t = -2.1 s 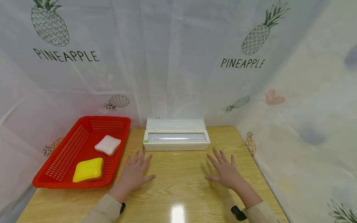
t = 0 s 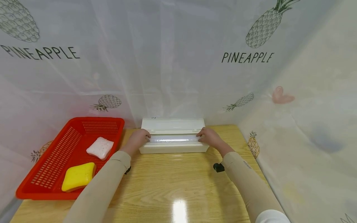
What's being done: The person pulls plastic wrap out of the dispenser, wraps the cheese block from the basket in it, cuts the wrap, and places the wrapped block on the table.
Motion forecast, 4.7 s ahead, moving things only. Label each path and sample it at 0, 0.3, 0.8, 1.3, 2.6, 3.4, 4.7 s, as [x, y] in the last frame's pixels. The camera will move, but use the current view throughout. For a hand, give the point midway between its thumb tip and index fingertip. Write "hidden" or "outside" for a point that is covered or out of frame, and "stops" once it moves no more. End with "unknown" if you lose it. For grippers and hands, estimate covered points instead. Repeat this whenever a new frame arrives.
right hand: [199, 140] [199, 140] [199, 134] [199, 135] [186, 135] [187, 136] [200, 139]

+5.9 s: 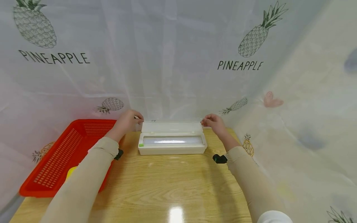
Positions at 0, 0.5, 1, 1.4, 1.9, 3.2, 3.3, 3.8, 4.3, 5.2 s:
clear plastic wrap sheet: [172, 131] [172, 122] [174, 116] [175, 120] [174, 159] [173, 183] [173, 183] [172, 186] stops
left hand: [142, 122] [139, 104] [136, 88] [132, 103] [128, 188] outside outside outside outside [101, 160]
right hand: [205, 119] [210, 103] [217, 89] [226, 102] [235, 161] [211, 214] [211, 213] [214, 213] [210, 209] [171, 186]

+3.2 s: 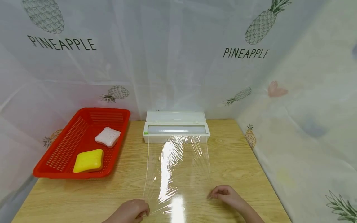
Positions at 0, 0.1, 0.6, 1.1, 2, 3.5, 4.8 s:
pale pinkish-white square block: [108, 137] [108, 137] [108, 137] [108, 137] [109, 138] [112, 136] [161, 149]
left hand: [143, 222] outside outside [145, 216] [108, 147] [109, 141] [155, 159]
right hand: [214, 199] [214, 198] [217, 198] [213, 195] [176, 172] [165, 171] [176, 153]

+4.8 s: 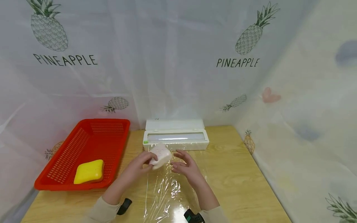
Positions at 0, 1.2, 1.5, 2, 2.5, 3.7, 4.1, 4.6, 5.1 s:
clear plastic wrap sheet: [175, 182] [175, 182] [175, 182] [175, 182] [175, 182] [175, 182] [178, 180] [178, 173] [178, 170]
pale pinkish-white square block: [160, 156] [179, 175] [178, 178] stops
left hand: [154, 166] [172, 182] [171, 185] [169, 185] [155, 196] outside [147, 222] [148, 211] [147, 189]
right hand: [175, 160] [188, 180] [187, 183] [187, 182] [205, 187] [213, 215] [213, 214] [214, 197] [213, 182]

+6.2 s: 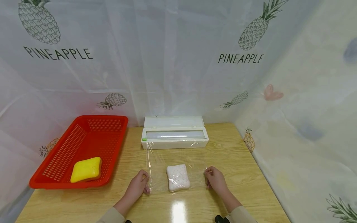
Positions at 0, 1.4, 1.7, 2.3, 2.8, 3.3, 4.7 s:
clear plastic wrap sheet: [177, 170] [176, 171] [177, 171] [177, 171] [177, 172] [176, 171] [177, 160]
pale pinkish-white square block: [178, 177] [178, 177] [178, 177] [178, 177] [178, 177] [177, 176] [177, 161]
left hand: [148, 180] [148, 180] [149, 180] [163, 188] [177, 191] [175, 189] [174, 162]
right hand: [206, 175] [207, 177] [208, 178] [195, 182] [183, 186] [181, 184] [181, 164]

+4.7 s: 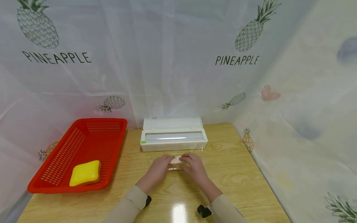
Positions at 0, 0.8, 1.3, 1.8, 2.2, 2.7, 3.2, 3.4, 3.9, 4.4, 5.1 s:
pale pinkish-white square block: [176, 162] [175, 160] [174, 157] stops
left hand: [173, 163] [172, 157] [171, 154] [145, 152] [153, 164] [150, 161] [149, 160] [148, 160] [147, 158] [148, 154] [144, 142]
right hand: [181, 165] [202, 154] [200, 163] [201, 161] [202, 162] [205, 159] stops

